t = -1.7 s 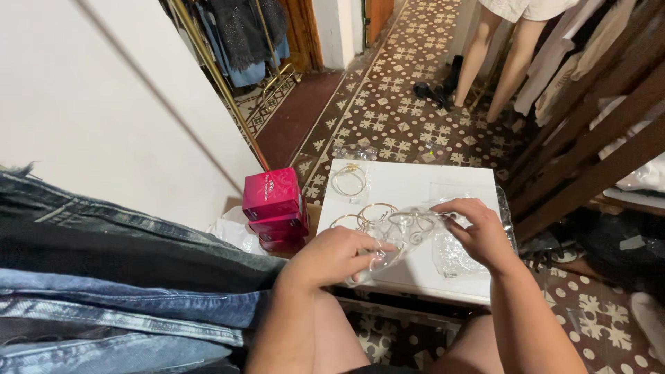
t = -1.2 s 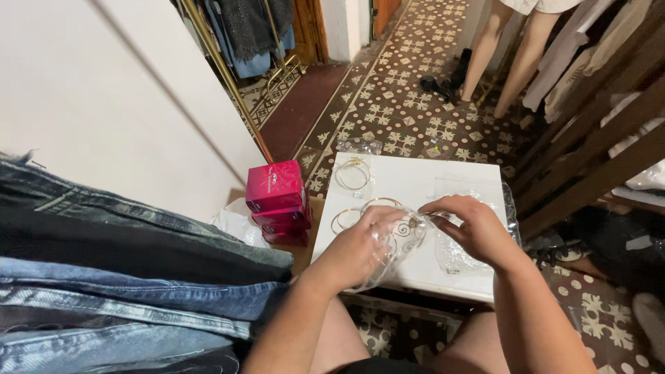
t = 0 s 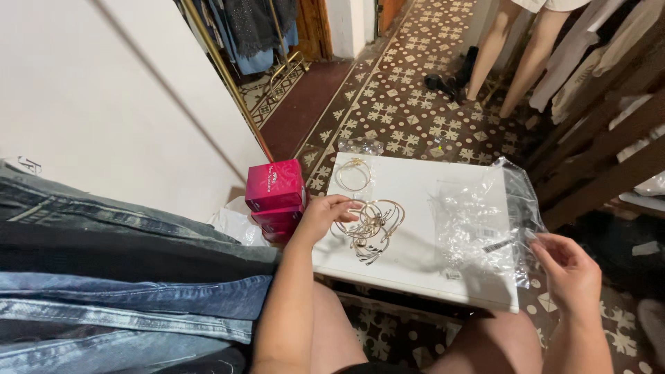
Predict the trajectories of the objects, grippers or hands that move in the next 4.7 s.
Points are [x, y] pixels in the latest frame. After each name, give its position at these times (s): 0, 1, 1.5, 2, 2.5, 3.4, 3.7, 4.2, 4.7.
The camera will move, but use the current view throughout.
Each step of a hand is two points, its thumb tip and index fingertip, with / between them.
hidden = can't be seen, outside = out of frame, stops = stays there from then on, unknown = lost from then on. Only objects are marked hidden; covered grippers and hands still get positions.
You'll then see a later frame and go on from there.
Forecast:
clear plastic bag with barcode label: [490, 220] [478, 224] [464, 206] [451, 220] [427, 204] [407, 216] [408, 203] [464, 217] [476, 224]
left hand: [352, 203]/[359, 205] [353, 205]/[344, 198] [433, 250]/[412, 232] [398, 257]/[400, 235] [354, 230]/[363, 224] [325, 214]/[343, 222] [334, 217]/[351, 223] [385, 254]/[388, 254] [441, 266]/[438, 270]
right hand: [533, 245]/[537, 236] [500, 254]/[521, 233] [493, 243]/[511, 227] [486, 189]/[479, 190] [491, 185]/[473, 185] [522, 192]/[486, 178] [421, 234]/[409, 226] [483, 208]/[472, 208] [504, 223]/[518, 206]

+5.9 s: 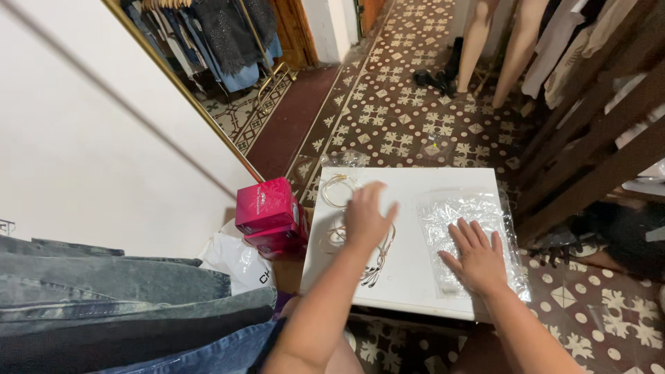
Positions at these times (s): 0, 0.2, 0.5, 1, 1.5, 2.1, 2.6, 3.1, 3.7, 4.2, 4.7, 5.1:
clear plastic bag with small white sticker: [341, 180] [341, 180] [339, 177] [363, 179] [357, 247] [359, 268] [367, 255] [353, 245] [321, 216] [335, 214] [380, 244] [386, 266]
gold spiral arm cuff: [338, 190] [338, 190] [340, 186] [355, 185] [352, 253] [355, 271] [369, 259] [378, 255] [400, 246] [383, 258] stops
left hand: [396, 203]/[385, 186] [338, 190]/[315, 177] [335, 193]/[324, 191] [334, 195]/[335, 192] [335, 246]/[338, 245] [346, 268]/[342, 248] [335, 265]/[336, 265] [310, 251]/[312, 253] [284, 244]/[290, 243] [296, 246]/[302, 245] [353, 264]/[349, 261] [362, 266]/[365, 268]
right hand: [441, 252]/[450, 224] [441, 249]/[451, 220] [441, 249]/[452, 221] [442, 248]/[448, 228] [406, 250]/[397, 255] [386, 267]/[393, 261] [406, 250]/[416, 251] [410, 253]/[417, 258] [423, 239]/[431, 238] [403, 248]/[409, 240] [401, 248]/[391, 241] [401, 258]/[396, 259]

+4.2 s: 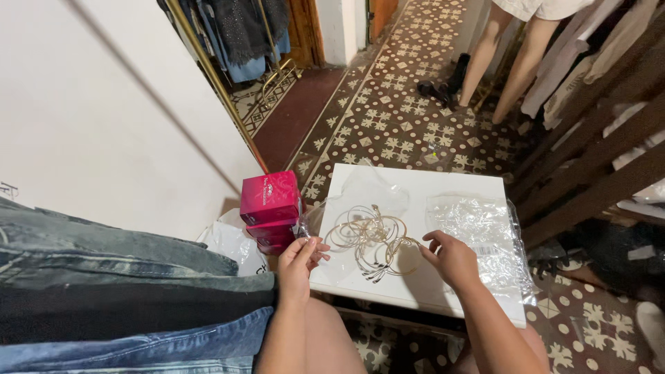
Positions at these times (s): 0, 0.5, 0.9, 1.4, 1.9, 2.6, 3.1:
clear plastic bag with small white sticker: [353, 211] [398, 243] [403, 266] [398, 269] [400, 258] [448, 252] [469, 242]
left hand: [315, 239]/[319, 239] [372, 261]/[368, 257] [382, 263]/[384, 265] [377, 251]/[379, 241] [381, 241]/[381, 244] [320, 225]/[326, 227] [338, 249]/[344, 253]
right hand: [420, 249]/[425, 242] [424, 247]/[411, 241] [422, 258]/[415, 259] [418, 270]/[413, 271] [413, 275]/[411, 275] [456, 268]/[453, 270] [489, 258]/[517, 236]

